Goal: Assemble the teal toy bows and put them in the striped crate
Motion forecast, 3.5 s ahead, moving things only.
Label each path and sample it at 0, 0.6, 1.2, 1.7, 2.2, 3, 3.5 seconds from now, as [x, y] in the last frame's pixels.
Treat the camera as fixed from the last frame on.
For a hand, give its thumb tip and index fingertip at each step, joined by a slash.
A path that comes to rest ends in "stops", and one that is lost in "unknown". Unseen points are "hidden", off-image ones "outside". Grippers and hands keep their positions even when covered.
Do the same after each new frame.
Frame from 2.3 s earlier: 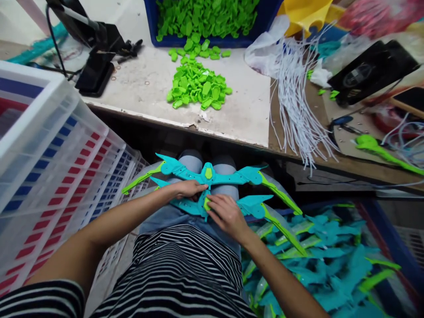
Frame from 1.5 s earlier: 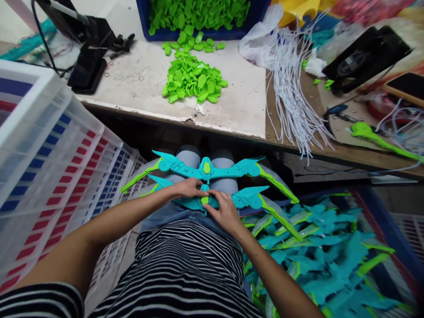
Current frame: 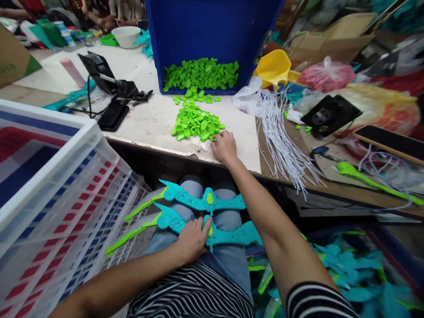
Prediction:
teal toy bow with green tips: [209, 233] [208, 241] [206, 245] [204, 247] [205, 241] [197, 236] [202, 238]
small green plastic cap: [211, 231] hidden hidden hidden hidden [204, 238] hidden
small green plastic cap: hidden [234, 154] [209, 244] [206, 246] [203, 251] hidden hidden
left hand: [205, 252]/[211, 219] [210, 241]/[204, 238] [212, 231]/[203, 237] [211, 238]/[204, 238] [207, 244]/[201, 237] [188, 240]/[209, 240] [223, 267]/[231, 257]
right hand: [212, 142]/[212, 141] [234, 148]/[233, 145] [208, 252]/[205, 245] [206, 252]/[204, 249] [200, 248]/[207, 228] [303, 190]/[302, 189] [312, 256]/[315, 261]

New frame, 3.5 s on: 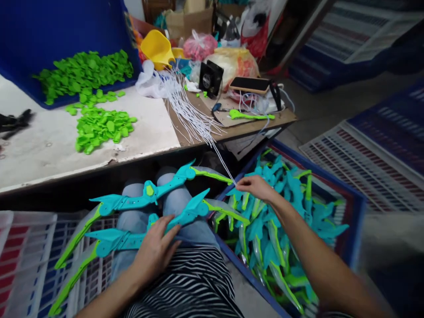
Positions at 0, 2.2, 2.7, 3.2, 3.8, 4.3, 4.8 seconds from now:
teal toy bow with green tips: [153, 230] [152, 230] [156, 235] [148, 242] stops
small green plastic cap: hidden [151, 229] [149, 235] [147, 241] stops
white bow string: [225, 166] [213, 238] [205, 244] stops
white bow string: hidden [224, 190] [240, 168] [261, 166] [259, 172] [188, 192] [173, 210]
left hand: [177, 240]/[181, 227] [82, 306]/outside [162, 235]/[164, 226] [195, 198]/[197, 199] [229, 193]/[231, 193] [139, 186]/[138, 193] [112, 209]/[112, 206]
right hand: [233, 186]/[237, 188] [235, 219]/[235, 221] [245, 201]/[245, 199] [234, 184]/[231, 186] [229, 188]/[226, 187] [228, 192]/[239, 176] [201, 181]/[199, 173]

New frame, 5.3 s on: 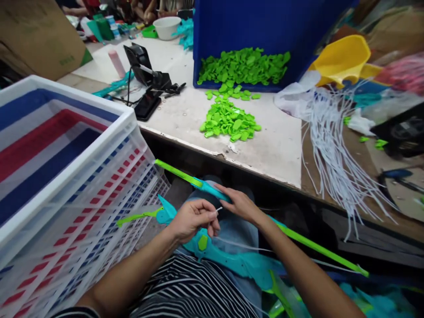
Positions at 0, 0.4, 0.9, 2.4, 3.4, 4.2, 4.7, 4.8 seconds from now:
teal toy bow with green tips: [229, 200] [228, 200] [231, 200] [217, 200] [228, 205] [237, 213] [234, 217] [231, 217]
white bow string: [255, 248] [218, 204] [213, 194] [177, 152] [244, 202] [248, 206] [207, 201] [200, 200]
left hand: [218, 211]/[214, 213] [177, 160]/[176, 164] [176, 153]/[177, 155] [171, 165]/[171, 165] [175, 151]/[173, 154] [176, 157]/[179, 156] [179, 164]/[181, 164] [177, 167]/[181, 165]
right hand: [220, 201]/[212, 186] [225, 200]/[218, 190] [225, 199]/[219, 189] [189, 136]/[190, 139] [174, 153]/[171, 154] [177, 153]/[173, 154] [183, 160]/[179, 161] [183, 164]/[179, 163]

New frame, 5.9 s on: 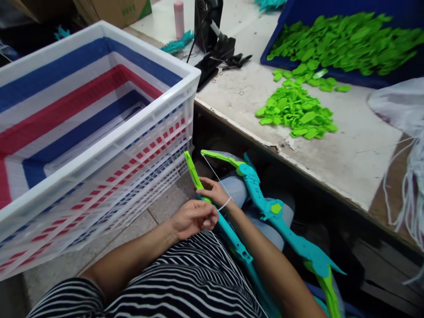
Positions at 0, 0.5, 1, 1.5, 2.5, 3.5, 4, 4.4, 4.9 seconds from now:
teal toy bow with green tips: [244, 254] [247, 255] [246, 254] [246, 256] [245, 249] [252, 251] [244, 251] [238, 251] [245, 258]
white bow string: [225, 205] [204, 216] [206, 216] [211, 217] [230, 213] [251, 242] [223, 229] [211, 234] [211, 222]
left hand: [212, 204]/[215, 214] [191, 163]/[188, 166] [189, 159]/[189, 161] [197, 156]/[190, 155] [212, 157]/[214, 160] [215, 146]/[208, 148] [195, 164]/[191, 162] [186, 177]/[182, 178] [181, 176]/[183, 164]
right hand: [195, 192]/[193, 178] [200, 194]/[198, 181] [200, 193]/[197, 181] [198, 195]/[195, 182] [255, 127]/[251, 131] [212, 147]/[205, 141] [192, 158]/[187, 162] [185, 174]/[180, 178] [229, 184]/[226, 179]

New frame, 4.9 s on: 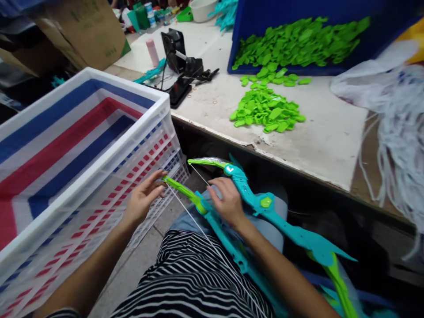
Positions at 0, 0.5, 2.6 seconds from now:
teal toy bow with green tips: [264, 204] [263, 204] [61, 170]
teal toy bow with green tips: [240, 259] [244, 254] [64, 177]
white bow string: [199, 227] [224, 239] [69, 148]
white bow string: [202, 178] hidden [72, 140]
left hand: [163, 188]/[164, 176] [218, 243]/[235, 246] [58, 177]/[56, 171]
right hand: [211, 188]/[208, 184] [260, 207]/[255, 198] [139, 119]/[132, 115]

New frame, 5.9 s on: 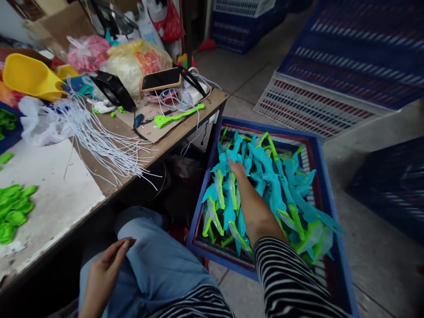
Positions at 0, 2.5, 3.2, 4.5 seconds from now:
teal toy bow with green tips: hidden [316, 108] [87, 307] [108, 271]
teal toy bow with green tips: hidden [341, 146] [133, 308] [133, 305]
left hand: [129, 245]/[131, 242] [241, 257]/[239, 249] outside [108, 269]/[98, 251]
right hand: [230, 158]/[237, 162] [303, 163]/[316, 146] [134, 317]/outside [61, 211]/[63, 205]

